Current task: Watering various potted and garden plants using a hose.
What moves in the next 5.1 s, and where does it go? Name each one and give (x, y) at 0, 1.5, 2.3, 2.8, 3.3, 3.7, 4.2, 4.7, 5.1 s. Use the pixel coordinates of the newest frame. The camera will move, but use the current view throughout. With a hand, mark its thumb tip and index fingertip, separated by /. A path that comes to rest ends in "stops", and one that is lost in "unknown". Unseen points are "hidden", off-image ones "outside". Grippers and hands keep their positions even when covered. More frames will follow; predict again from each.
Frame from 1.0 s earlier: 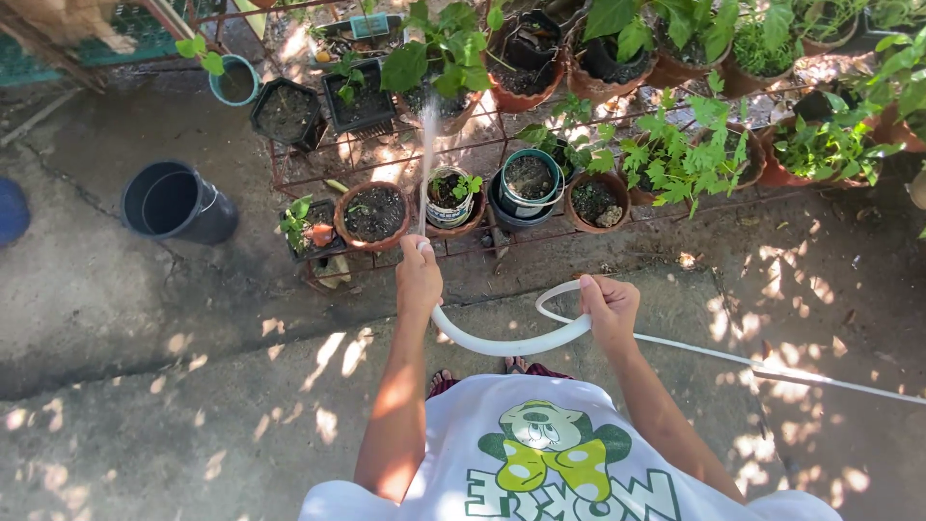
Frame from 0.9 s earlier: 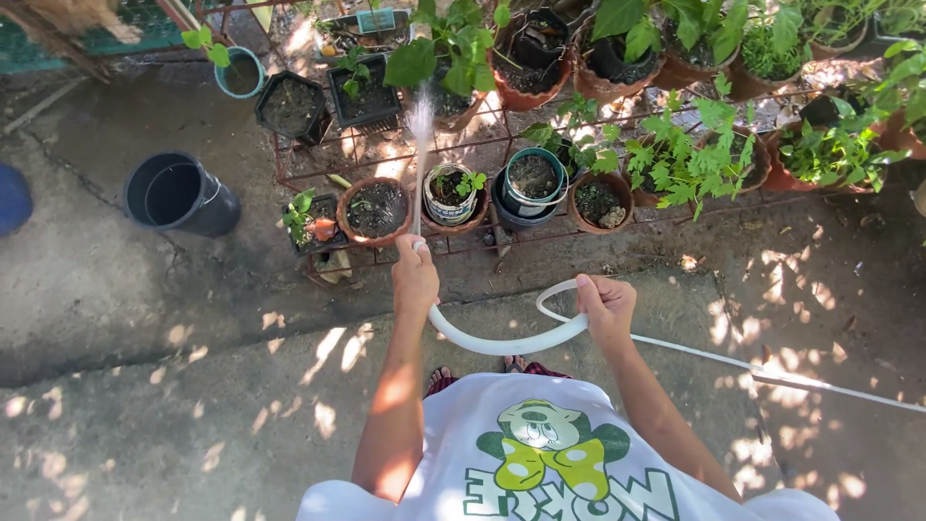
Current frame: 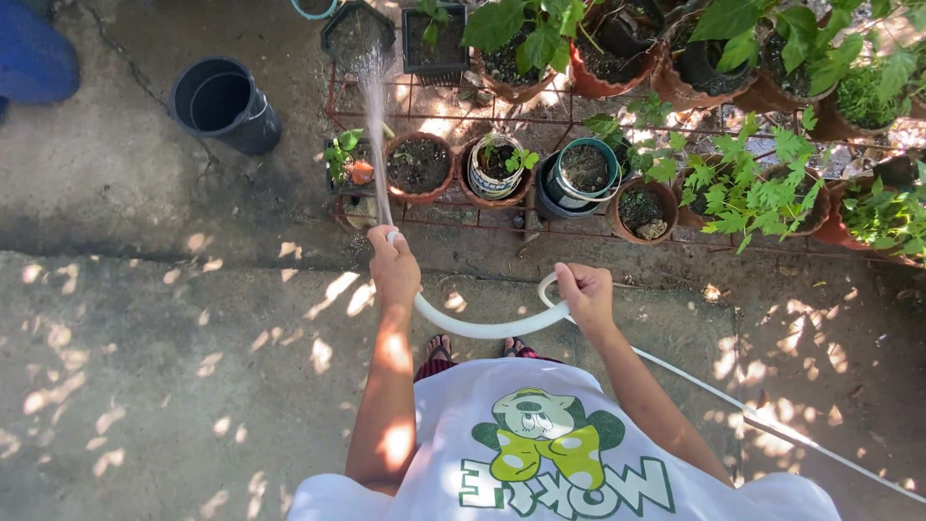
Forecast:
white garden hose: (492, 330) (515, 361) (551, 355) (550, 356) (528, 354) (496, 359) (485, 363) (527, 360) (543, 364)
left hand: (397, 235)/(393, 232) (583, 241)/(594, 222) (652, 265)/(665, 249) (638, 251)/(647, 235) (575, 228)/(574, 217) (498, 238)/(497, 209) (495, 235)/(496, 213) (600, 252)/(610, 234) (623, 260)/(633, 245)
right hand: (560, 266)/(563, 293) (610, 170)/(611, 161) (701, 209)/(721, 205) (672, 188)/(685, 183) (567, 171)/(560, 169) (481, 173)/(473, 179) (497, 174)/(504, 158) (618, 198)/(638, 185) (637, 203)/(656, 188)

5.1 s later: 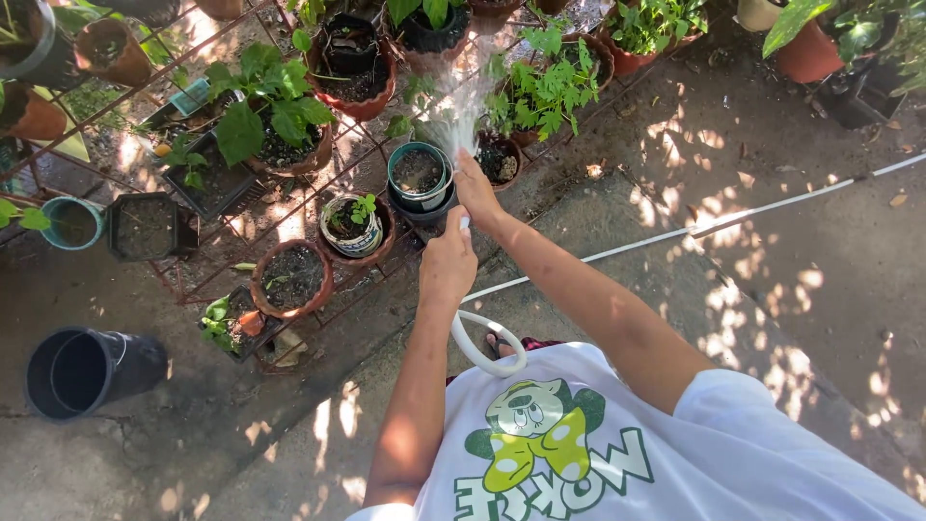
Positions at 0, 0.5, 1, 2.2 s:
white garden hose: (480, 359) (482, 355) (495, 353) (417, 497)
left hand: (466, 231)/(464, 212) (473, 218)/(472, 197) (498, 213)/(497, 195) (288, 435)/(271, 427)
right hand: (456, 170)/(460, 146) (474, 149)/(485, 121) (501, 144)/(515, 118) (250, 367)/(234, 349)

